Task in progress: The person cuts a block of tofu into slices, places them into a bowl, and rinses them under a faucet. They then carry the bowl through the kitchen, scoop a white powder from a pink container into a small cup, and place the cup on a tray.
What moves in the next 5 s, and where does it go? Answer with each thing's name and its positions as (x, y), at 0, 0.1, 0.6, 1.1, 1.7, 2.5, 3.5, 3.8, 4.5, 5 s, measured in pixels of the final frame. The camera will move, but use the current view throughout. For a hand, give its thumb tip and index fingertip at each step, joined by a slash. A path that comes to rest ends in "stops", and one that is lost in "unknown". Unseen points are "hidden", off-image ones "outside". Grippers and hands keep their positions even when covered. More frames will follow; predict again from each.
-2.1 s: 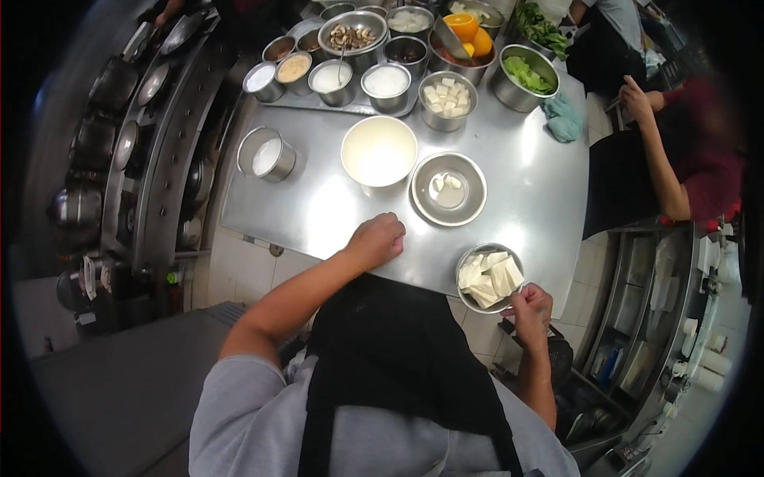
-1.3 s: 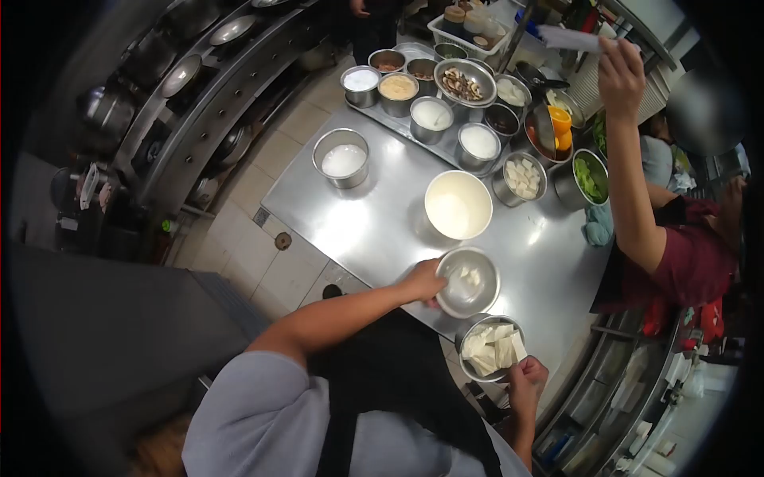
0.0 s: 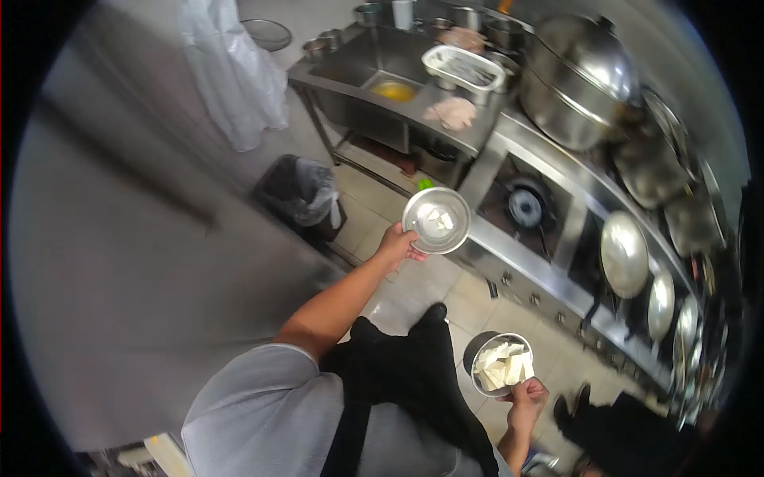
steel container of tofu slices: (500, 364) (513, 317) (509, 183) (449, 104) (449, 109) (434, 20) (425, 40) (426, 40) (425, 37) (415, 19)
shallow steel bowl: (437, 221) (411, 184) (293, 127) (262, 102) (395, 82) (413, 63) stops
left hand: (414, 227)/(415, 223) (396, 192)/(395, 191) (292, 140)/(289, 142) (251, 122)/(248, 124) (377, 94)/(379, 98) (422, 27)/(422, 26) (422, 32)/(426, 34) (424, 31)/(427, 34) (423, 30)/(427, 32) (404, 34)/(406, 41)
right hand: (517, 379)/(512, 384) (535, 328)/(531, 335) (531, 188)/(534, 193) (465, 103)/(465, 104) (468, 112)/(468, 113) (445, 21)/(445, 24) (428, 43)/(428, 47) (429, 42)/(428, 45) (428, 37)/(427, 41) (424, 23)/(423, 27)

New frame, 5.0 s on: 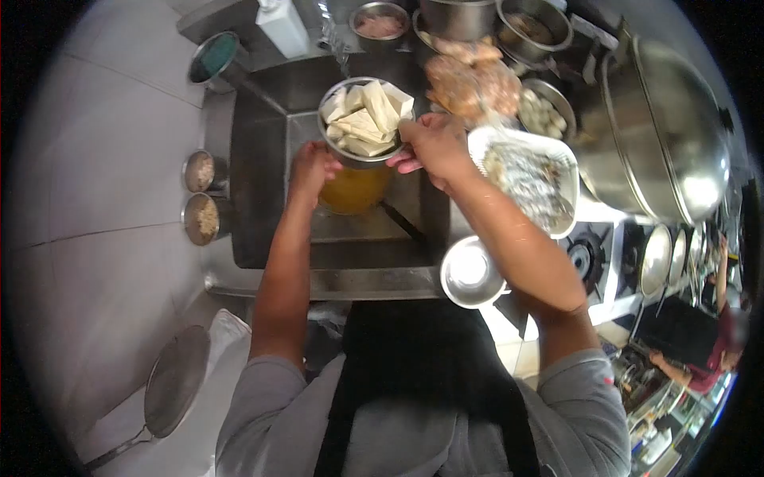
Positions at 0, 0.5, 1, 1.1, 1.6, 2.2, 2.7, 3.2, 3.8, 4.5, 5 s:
steel container of tofu slices: (364, 119) (523, 292) (497, 279) (492, 273) (495, 287) (520, 310) (572, 328) (600, 358) (582, 410) outside outside
shallow steel bowl: (474, 272) (472, 288) (348, 110) (349, 95) (329, 80) (325, 94) (369, 225) (558, 393) (613, 422) (609, 412) (604, 412)
left hand: (328, 137)/(336, 142) (436, 260)/(431, 248) (344, 109)/(342, 107) (347, 100)/(345, 98) (321, 55)/(333, 40) (307, 78)/(315, 61) (318, 197)/(323, 181) (524, 371)/(525, 359) (614, 387)/(614, 388) (610, 385)/(612, 384) (607, 390)/(611, 388)
right hand: (403, 125)/(402, 133) (552, 299)/(553, 309) (521, 295)/(521, 303) (517, 291)/(517, 298) (519, 305)/(517, 314) (537, 332)/(535, 340) (582, 341)/(579, 349) (599, 368)/(595, 375) (574, 420)/(570, 423) outside outside

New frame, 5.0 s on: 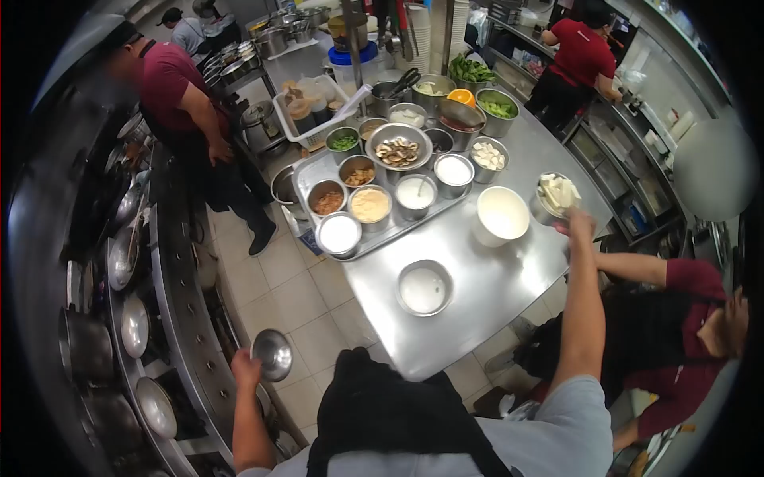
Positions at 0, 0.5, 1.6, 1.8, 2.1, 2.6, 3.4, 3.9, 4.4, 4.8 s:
steel container of tofu slices: (554, 198) (518, 148) (510, 145) stops
shallow steel bowl: (271, 355) (289, 423) (479, 433) (507, 459) outside (631, 464) (661, 431) hidden hidden hidden
steel cup with white powder: (425, 287) (425, 287) (425, 287) (425, 287) (416, 295) (411, 306) (401, 327) (341, 350) (316, 361) (322, 348)
left hand: (257, 359)/(251, 353) (274, 435)/(268, 434) (391, 295)/(383, 299) (390, 286)/(381, 289) (398, 291)/(394, 292) unknown
right hand: (569, 205)/(565, 209) (528, 151)/(527, 159) (484, 449)/(487, 441) (497, 475)/(501, 468) outside unknown

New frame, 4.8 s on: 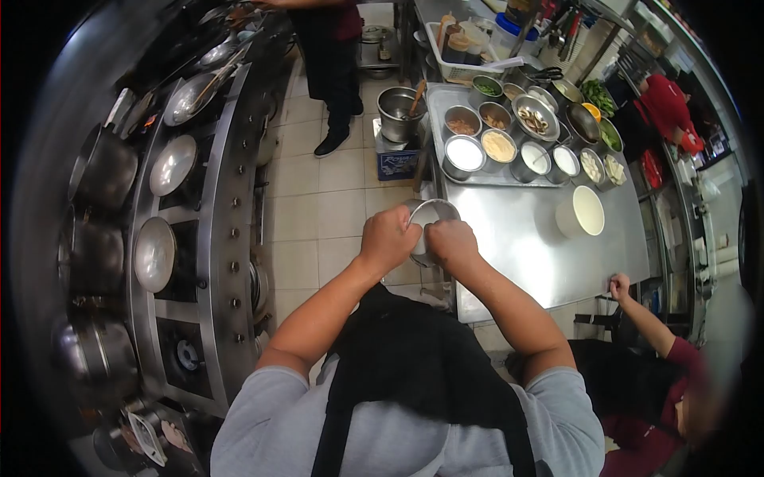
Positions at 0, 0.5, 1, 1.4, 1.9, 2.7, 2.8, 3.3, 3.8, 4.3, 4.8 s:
steel cup with white powder: (431, 227) (414, 228) (304, 272) (309, 273) (486, 278) (619, 257) (634, 250) (646, 235) (655, 225) (669, 214) (669, 212)
left hand: (412, 222)/(401, 227) (391, 223)/(382, 230) (289, 276)/(286, 281) (288, 275)/(288, 276) (457, 275)/(464, 272) (606, 250)/(610, 249) (624, 243)/(627, 244) (642, 235)/(643, 234) (651, 227)/(654, 226) (667, 216)/(667, 214) (666, 219)/(667, 222)
right hand: (436, 236)/(437, 240) (427, 220)/(433, 219) (386, 240)/(389, 231) (443, 309)/(450, 311) (525, 333)/(520, 334) (573, 317)/(570, 318) (578, 314)/(574, 315) (607, 284)/(604, 285) (625, 290)/(625, 291) (639, 279)/(638, 280) (638, 247)/(635, 249)

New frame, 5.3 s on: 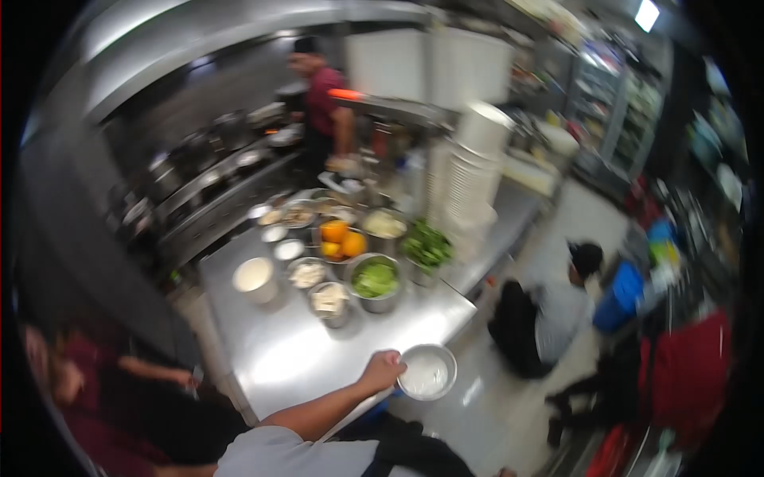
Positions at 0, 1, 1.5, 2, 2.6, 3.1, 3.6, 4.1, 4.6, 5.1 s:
steel cup with white powder: (426, 372) (511, 322) (473, 330) (435, 336) (444, 352) (379, 401) (365, 401) (436, 358) (521, 308) (563, 271)
left hand: (405, 362)/(400, 368) (491, 327)/(491, 330) unknown
right hand: (504, 463)/(499, 468) (549, 371)/(546, 375) unknown

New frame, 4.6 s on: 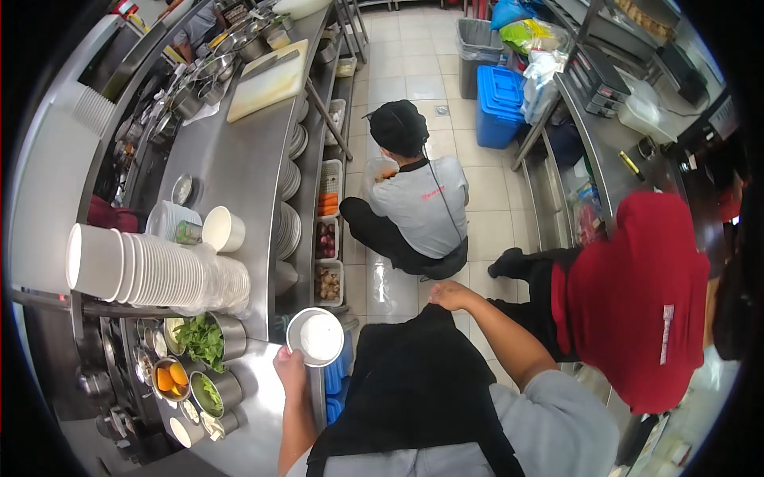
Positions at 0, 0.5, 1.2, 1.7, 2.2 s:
steel cup with white powder: (315, 336) (329, 252) (416, 86) (471, 39) (475, 26)
left hand: (297, 352)/(297, 352) (305, 263)/(309, 258) (391, 89)/(394, 83) (453, 41)/(448, 43) (464, 28)/(463, 30)
right hand: (428, 299)/(435, 294) (476, 241)/(482, 240) (512, 173)/(513, 178) (514, 148)/(517, 151) (480, 22)/(481, 23)

